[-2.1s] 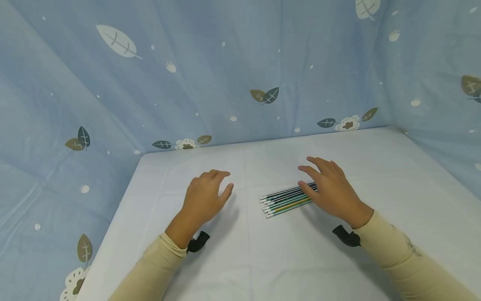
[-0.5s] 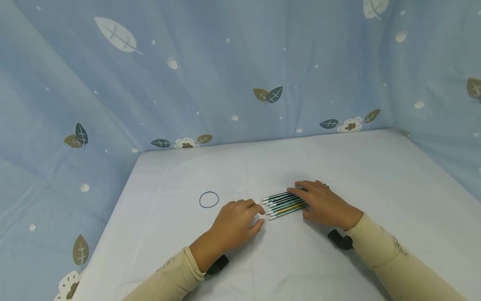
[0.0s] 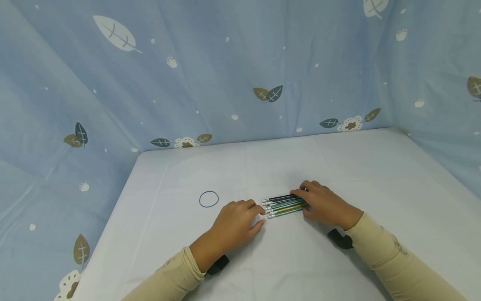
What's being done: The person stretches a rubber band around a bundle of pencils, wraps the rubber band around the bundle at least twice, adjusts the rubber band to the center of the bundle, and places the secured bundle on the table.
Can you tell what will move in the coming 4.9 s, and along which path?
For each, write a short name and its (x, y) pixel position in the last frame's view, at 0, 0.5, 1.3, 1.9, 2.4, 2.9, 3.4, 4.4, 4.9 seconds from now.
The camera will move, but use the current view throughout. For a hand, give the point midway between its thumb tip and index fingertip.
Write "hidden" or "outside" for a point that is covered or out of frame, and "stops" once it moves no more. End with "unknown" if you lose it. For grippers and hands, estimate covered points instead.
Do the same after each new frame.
bundle of striped pencils: (292, 204) (294, 209) (298, 213) (297, 211) (295, 207) (290, 198) (290, 199) (284, 207) (285, 210)
left hand: (262, 220) (261, 221) (269, 219) (272, 214) (278, 207) (270, 198) (266, 198) (252, 178) (257, 181)
right hand: (298, 203) (301, 210) (305, 219) (301, 216) (301, 211) (291, 206) (291, 205) (286, 214) (285, 214)

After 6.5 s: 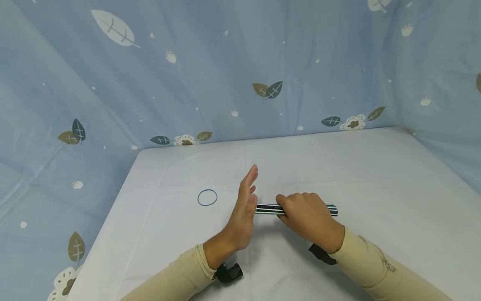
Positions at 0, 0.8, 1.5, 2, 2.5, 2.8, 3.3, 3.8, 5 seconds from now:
bundle of striped pencils: (284, 210) (284, 208) (286, 206) (285, 204) (285, 199) stops
left hand: (254, 180) (258, 180) (265, 203) (267, 200) (263, 195) (262, 195) (255, 186) (232, 176) (205, 192)
right hand: (285, 214) (283, 214) (284, 210) (284, 210) (287, 204) (291, 201) stops

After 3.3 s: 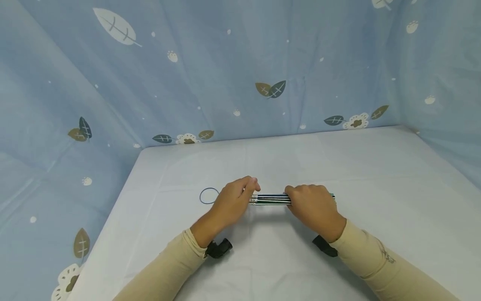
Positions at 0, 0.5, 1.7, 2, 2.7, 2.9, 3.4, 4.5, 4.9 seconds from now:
blue rubber band: (209, 196) (209, 196) (209, 196) (209, 196) (210, 195) (213, 195) (223, 195) (251, 200) (254, 201)
left hand: (257, 186) (234, 175) (207, 191) (207, 191) (209, 191) (213, 189) (224, 189) (245, 192) (250, 197)

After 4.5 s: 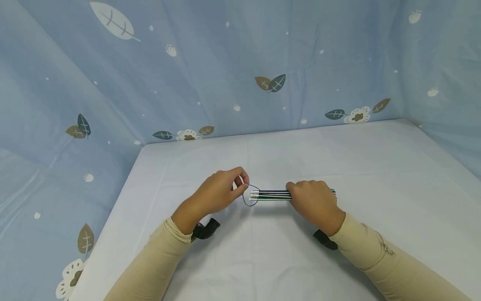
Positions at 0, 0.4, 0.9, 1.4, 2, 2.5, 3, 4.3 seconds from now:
bundle of striped pencils: (288, 195) (289, 192) (291, 191) (293, 187) (295, 183) (295, 183) (296, 182) (298, 178)
blue rubber band: (251, 196) (254, 197) (259, 195) (263, 191) (266, 186) (267, 185) (268, 185) (270, 182)
left hand: (245, 188) (250, 192) (256, 197) (257, 200) (259, 201) (261, 200) (264, 199) (267, 203)
right hand: (295, 197) (294, 195) (296, 193) (300, 191) (300, 187) (300, 187) (300, 185) (301, 182)

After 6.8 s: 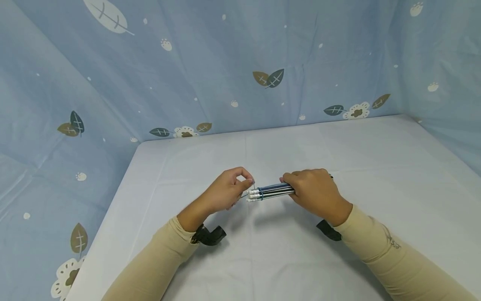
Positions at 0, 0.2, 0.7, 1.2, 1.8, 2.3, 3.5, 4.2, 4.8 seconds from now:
bundle of striped pencils: (288, 189) (288, 189) (288, 188) (290, 187) (292, 182) (294, 178) (291, 182) stops
blue rubber band: (257, 192) (257, 192) (258, 190) (260, 186) (261, 180) (263, 174) (261, 179) stops
left hand: (252, 184) (252, 184) (251, 184) (254, 182) (256, 178) (255, 171) (260, 180) (262, 181) (266, 185)
right hand: (286, 187) (287, 186) (292, 188) (295, 189) (298, 184) (298, 180) (293, 183) stops

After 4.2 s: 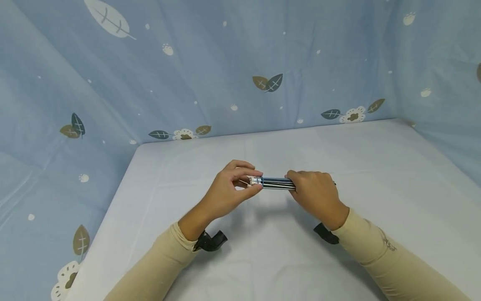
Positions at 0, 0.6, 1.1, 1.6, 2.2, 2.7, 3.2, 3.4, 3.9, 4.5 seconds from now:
left hand: (262, 183) (265, 187) (267, 190) (266, 191) (260, 187) (261, 189) (264, 189) (264, 190) (266, 190) (270, 193)

